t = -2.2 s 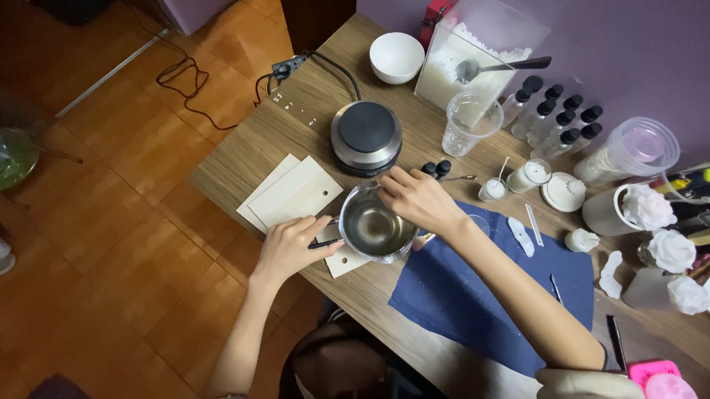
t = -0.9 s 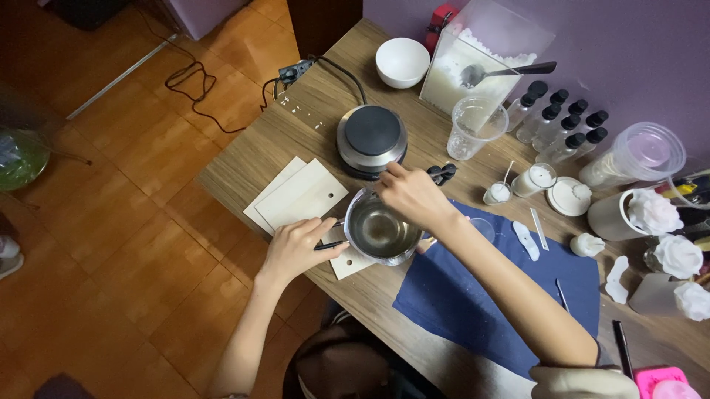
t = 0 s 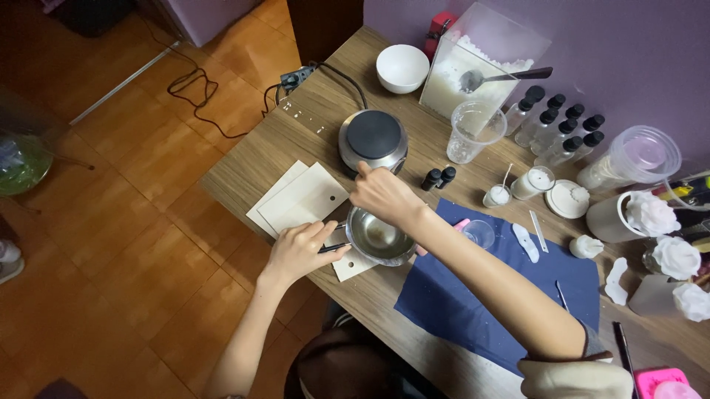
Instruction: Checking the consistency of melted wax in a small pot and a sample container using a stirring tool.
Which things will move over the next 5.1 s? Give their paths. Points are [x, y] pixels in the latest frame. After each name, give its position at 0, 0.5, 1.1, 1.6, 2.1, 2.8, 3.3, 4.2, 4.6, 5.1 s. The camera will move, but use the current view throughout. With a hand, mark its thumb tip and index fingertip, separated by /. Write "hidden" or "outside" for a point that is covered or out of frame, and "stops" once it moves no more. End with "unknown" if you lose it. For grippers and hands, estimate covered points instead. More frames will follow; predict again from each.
thin metal stirring spoon: hidden hidden hidden [389, 179] [413, 188] [458, 205] [458, 210] [458, 212] [459, 213] [465, 210]
left hand: [346, 250]/[333, 226] [346, 248]/[333, 226] [344, 248]/[332, 226] [345, 249]/[331, 226] [347, 248]/[333, 226] [383, 222]/[384, 214] stops
right hand: [376, 191]/[375, 201] [387, 191]/[384, 196] [377, 185]/[376, 195] [371, 193]/[369, 201] [389, 191]/[387, 199] [411, 215]/[421, 224] [415, 217]/[418, 220] [415, 217]/[418, 220] [416, 218]/[418, 219] [426, 210]/[429, 214]

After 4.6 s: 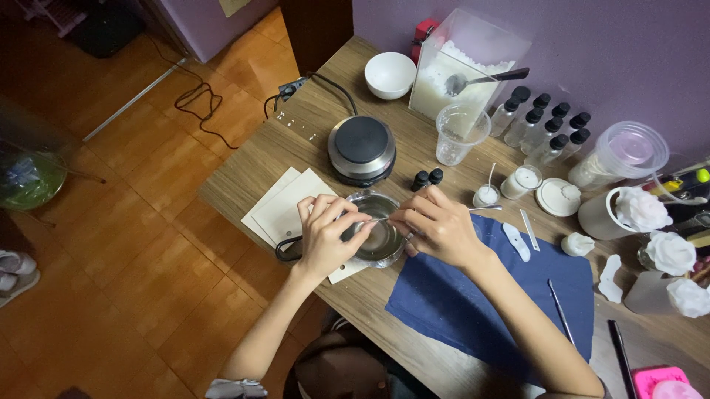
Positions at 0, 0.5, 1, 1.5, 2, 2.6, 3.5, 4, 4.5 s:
thin metal stirring spoon: [436, 213] [442, 210] [461, 192] [422, 203] [398, 207] [392, 216] [389, 224] [392, 219] [398, 230]
left hand: [369, 221]/[368, 221] [369, 220]/[369, 221] [344, 214]/[347, 214] [325, 222]/[333, 224] [359, 216]/[362, 215] [336, 222]/[337, 222] [322, 227]/[322, 233] [311, 226]/[312, 229] [325, 227]/[324, 232]
right hand: [393, 219]/[396, 220] [403, 211]/[406, 214] [435, 190]/[429, 185] [396, 207]/[400, 203] [392, 207]/[395, 208] [389, 213]/[392, 212] [380, 230]/[380, 226] [388, 224]/[393, 226] [386, 229]/[397, 230]

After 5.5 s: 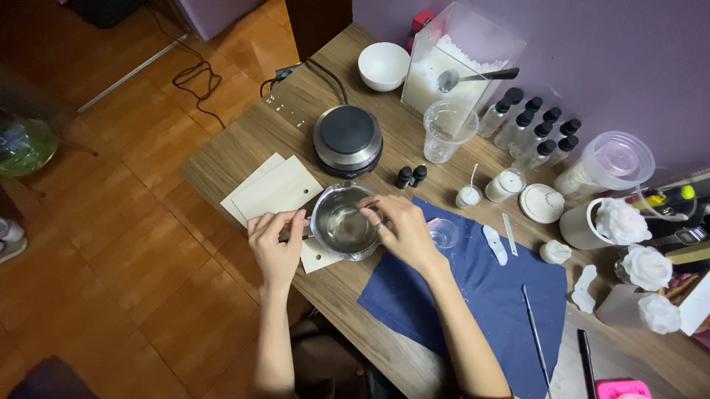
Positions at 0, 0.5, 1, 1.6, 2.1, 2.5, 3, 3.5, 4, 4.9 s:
thin metal stirring spoon: [372, 204] [371, 208] [368, 210] [377, 206] [385, 209] [408, 202] [416, 196] [492, 224] [479, 228] [450, 273]
left hand: [301, 210]/[305, 216] [304, 211]/[305, 208] [307, 212]/[303, 208] [311, 234]/[300, 221] [327, 274]/[310, 243] [329, 274]/[309, 250] [327, 274]/[341, 267] [318, 262]/[338, 274] [330, 268]/[351, 271] [326, 265]/[346, 272]
right hand: [361, 210]/[363, 212] [359, 212]/[362, 213] [358, 215]/[361, 217] [362, 214]/[363, 212] [382, 206]/[397, 219] [399, 207]/[392, 204] [411, 201]/[407, 195] [493, 221]/[496, 226] [473, 223]/[478, 224] [479, 289]/[467, 283]

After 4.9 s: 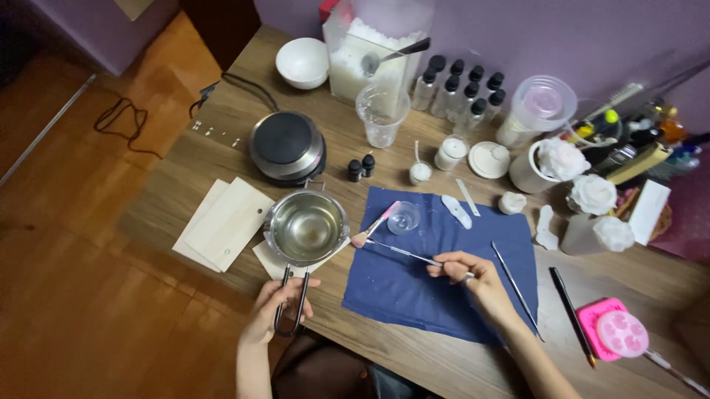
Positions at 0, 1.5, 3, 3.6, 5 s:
small steel melting pot with black handle: [306, 227] [359, 207] [488, 210] [478, 205] [465, 212]
thin metal stirring spoon: [416, 256] [370, 274] stops
small clear plastic sample cup: [402, 218] [402, 218] [402, 218] [418, 233] [419, 235]
left hand: [293, 286]/[317, 286] [356, 278]/[373, 285] [429, 281]/[427, 287] [425, 247]/[417, 217] [426, 254]/[402, 227]
right hand: [446, 265]/[434, 261] [375, 316]/[372, 320] [474, 261]/[458, 270] [475, 256]/[464, 269] [473, 265]/[477, 291]

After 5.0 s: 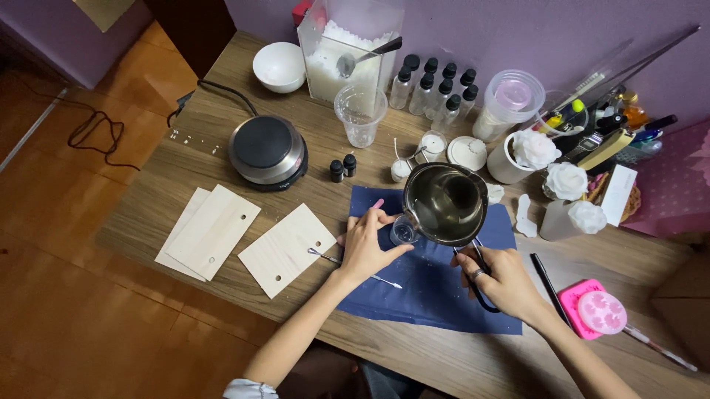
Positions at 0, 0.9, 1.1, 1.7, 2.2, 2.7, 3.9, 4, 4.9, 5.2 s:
small steel melting pot with black handle: [445, 204] [442, 206] [444, 206] [444, 205] [446, 203] [458, 197] [295, 228] [293, 233] [276, 237] [284, 235]
left hand: [411, 248]/[386, 224] [410, 251]/[386, 225] [408, 251]/[386, 227] [411, 249]/[388, 226] [405, 251]/[390, 231] [309, 246]/[311, 251] [222, 255]/[220, 259] [221, 255]/[218, 260] [277, 320]/[282, 312] [389, 300]/[389, 299]
right hand: [456, 256]/[461, 281] [458, 258]/[466, 282] [459, 257]/[469, 281] [458, 260]/[470, 284] [463, 254]/[469, 278] [474, 254]/[465, 273] [300, 285]/[300, 295] [293, 293]/[294, 303] [290, 285]/[288, 317] [409, 248]/[416, 249]

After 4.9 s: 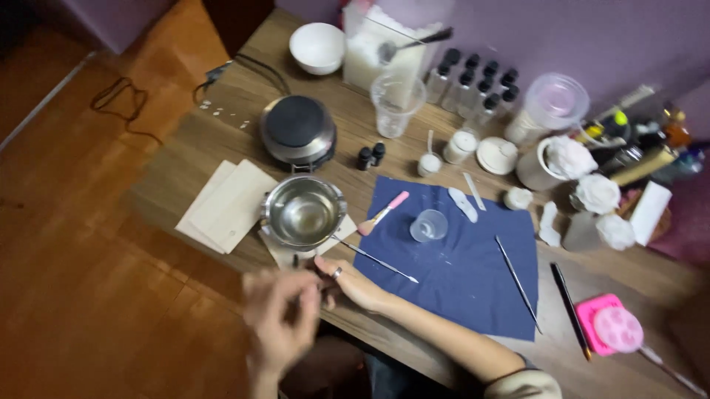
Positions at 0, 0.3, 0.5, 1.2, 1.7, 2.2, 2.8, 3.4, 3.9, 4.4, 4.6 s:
small clear plastic sample cup: [428, 226] [428, 226] [441, 222] [445, 202] [444, 204] [441, 201] [440, 204] [436, 207] stops
left hand: [310, 287]/[315, 280] [422, 280]/[421, 280] [462, 203]/[456, 204] [433, 193]/[433, 179] [433, 192]/[440, 178] [428, 190]/[438, 185] [430, 190]/[437, 185] [428, 191]/[435, 189] [424, 189]/[437, 196] [429, 190]/[437, 190] [424, 188]/[436, 189]
right hand: [316, 258]/[310, 290] [439, 235]/[445, 237] [438, 252]/[456, 202] [445, 215]/[464, 184] [448, 213]/[468, 181] [464, 213]/[472, 180] [456, 221]/[473, 179] [451, 221]/[465, 187] [452, 223]/[458, 191] stops

